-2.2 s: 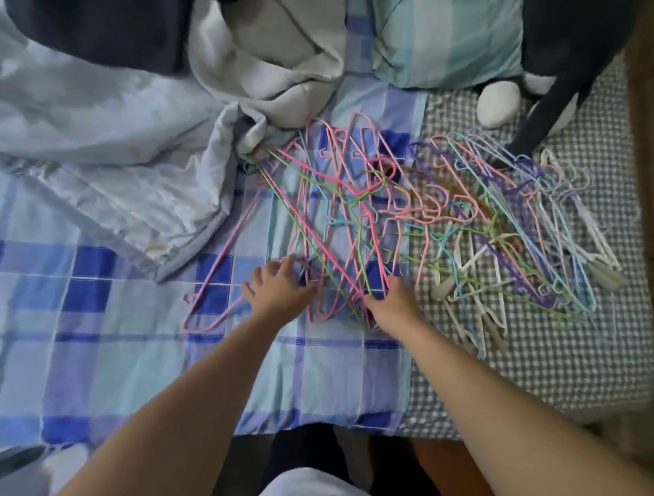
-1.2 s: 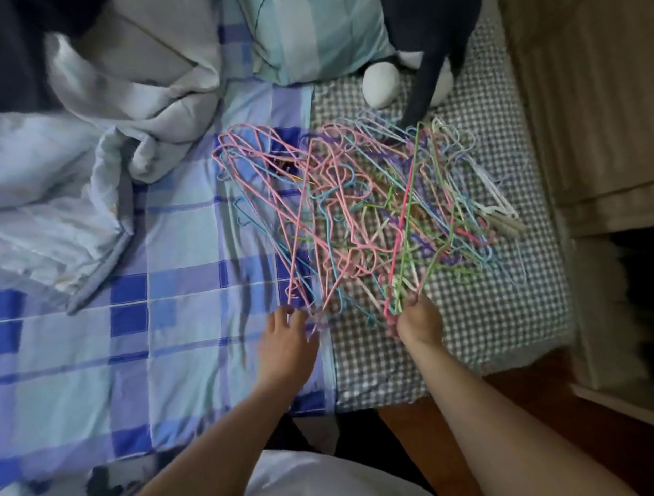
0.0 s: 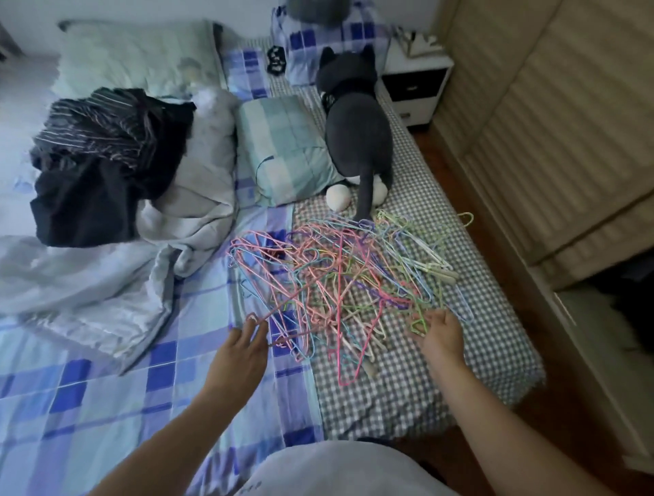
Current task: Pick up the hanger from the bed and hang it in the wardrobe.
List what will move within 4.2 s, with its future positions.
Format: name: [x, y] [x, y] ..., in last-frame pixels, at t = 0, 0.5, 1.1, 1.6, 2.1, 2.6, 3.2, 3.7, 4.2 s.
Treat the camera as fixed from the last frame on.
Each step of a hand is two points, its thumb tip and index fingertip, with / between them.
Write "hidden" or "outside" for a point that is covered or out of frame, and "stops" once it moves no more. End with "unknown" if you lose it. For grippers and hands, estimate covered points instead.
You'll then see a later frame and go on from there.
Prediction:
light pink hanger: [291, 302] [281, 308] [494, 213] outside hidden hidden hidden hidden hidden
green hanger: [424, 271] [446, 326] outside hidden hidden hidden hidden hidden hidden
left hand: [248, 355]/[245, 347] [217, 329]/[220, 322] [430, 253]/[439, 265] outside unknown
right hand: [436, 313]/[424, 315] [452, 375]/[438, 375] outside/[637, 350] unknown

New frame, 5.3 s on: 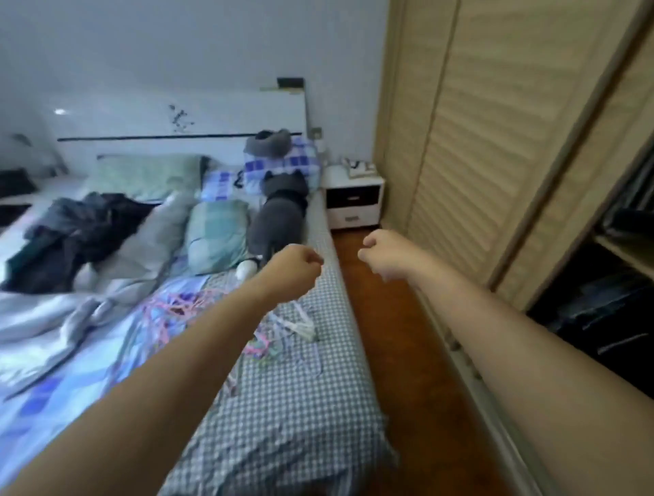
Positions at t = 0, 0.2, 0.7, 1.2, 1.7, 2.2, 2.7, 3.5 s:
hot pink hanger: [255, 343] [255, 343] [255, 343] [245, 360] [257, 340] [248, 343] [262, 319] [387, 292]
light blue hanger: hidden hidden [162, 350] [162, 350] [162, 350] [171, 344] [115, 326] [244, 242]
left hand: [316, 271]/[324, 273] [173, 355]/[182, 361] [94, 455]/[96, 459] [88, 439]/[99, 434] [130, 392]/[131, 393] [160, 385]/[161, 387] [101, 353]/[105, 363] [191, 253]/[205, 258]
right hand: [358, 252]/[360, 256] [243, 309]/[245, 319] [205, 421]/[200, 425] [178, 407]/[181, 410] [187, 365]/[187, 357] [185, 364]/[179, 347] [183, 327]/[184, 317] [287, 292]/[275, 287]

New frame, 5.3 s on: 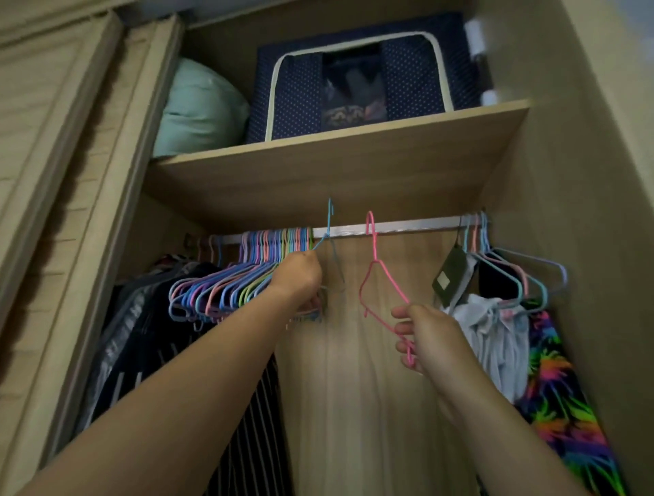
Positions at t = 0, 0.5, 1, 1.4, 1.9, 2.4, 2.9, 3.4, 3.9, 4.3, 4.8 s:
hot pink hanger: [384, 295] [381, 287] [337, 268] [298, 268] [290, 279] [296, 281] stops
light blue hanger: [327, 261] [313, 287] [291, 282] [292, 282] [292, 282] [292, 282] hidden hidden hidden hidden hidden
left hand: [309, 264]/[320, 275] [296, 278]/[298, 288] [266, 270]/[271, 294] [240, 276]/[251, 293] [210, 300]/[218, 320] outside unknown
right hand: [403, 315]/[383, 320] [390, 295]/[377, 299] [338, 260]/[336, 273] [288, 282]/[278, 289] [285, 276]/[291, 294] [128, 418]/[162, 395] unknown

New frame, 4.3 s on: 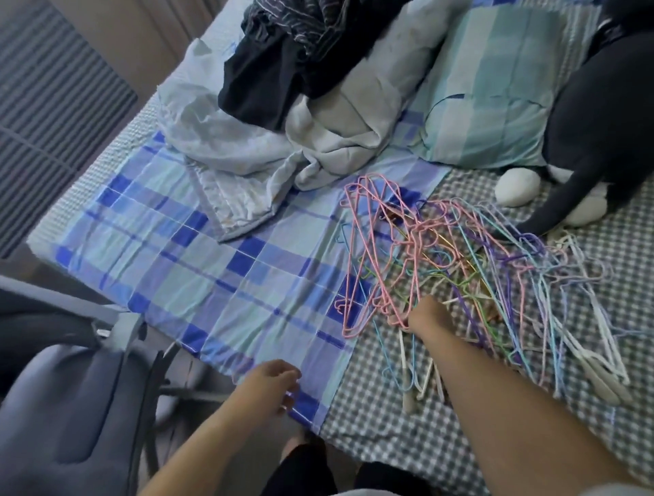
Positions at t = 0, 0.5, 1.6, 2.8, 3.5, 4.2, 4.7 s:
light pink hanger: [393, 256] [331, 225] [290, 222] hidden hidden hidden hidden
light pink hanger: [384, 261] [384, 261] [420, 230] hidden hidden hidden hidden
left hand: [291, 378]/[298, 383] [374, 316]/[367, 321] [270, 298]/[276, 276] unknown
right hand: [413, 317]/[418, 315] [352, 341]/[346, 337] [464, 288]/[450, 290] unknown

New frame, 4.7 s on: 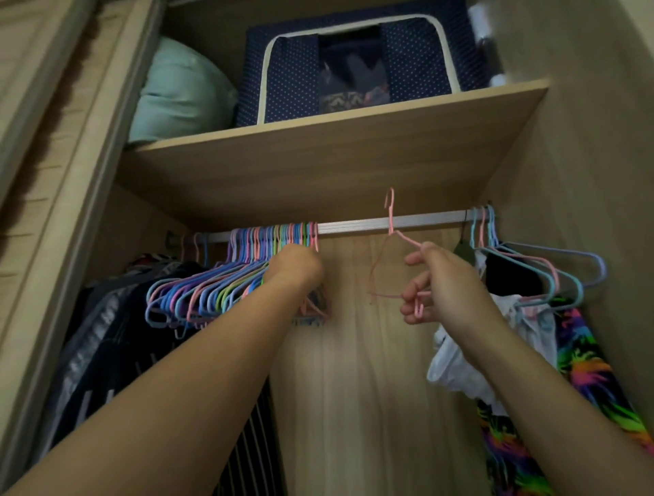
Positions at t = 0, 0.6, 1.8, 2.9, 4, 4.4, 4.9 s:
light pink hanger: [315, 281] [302, 270] stops
light pink hanger: [396, 268] [299, 287] [303, 263] stops
left hand: [307, 262]/[311, 267] [254, 259]/[265, 259] outside unknown
right hand: [421, 250]/[403, 264] [305, 265]/[299, 292] [111, 429]/[155, 436] unknown

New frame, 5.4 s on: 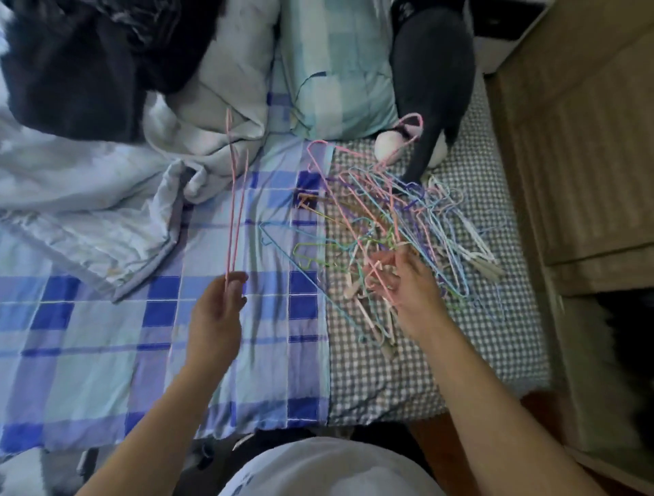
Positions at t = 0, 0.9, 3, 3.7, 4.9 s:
light pink hanger: [236, 210] outside hidden hidden hidden
left hand: [235, 280]/[249, 278] outside unknown

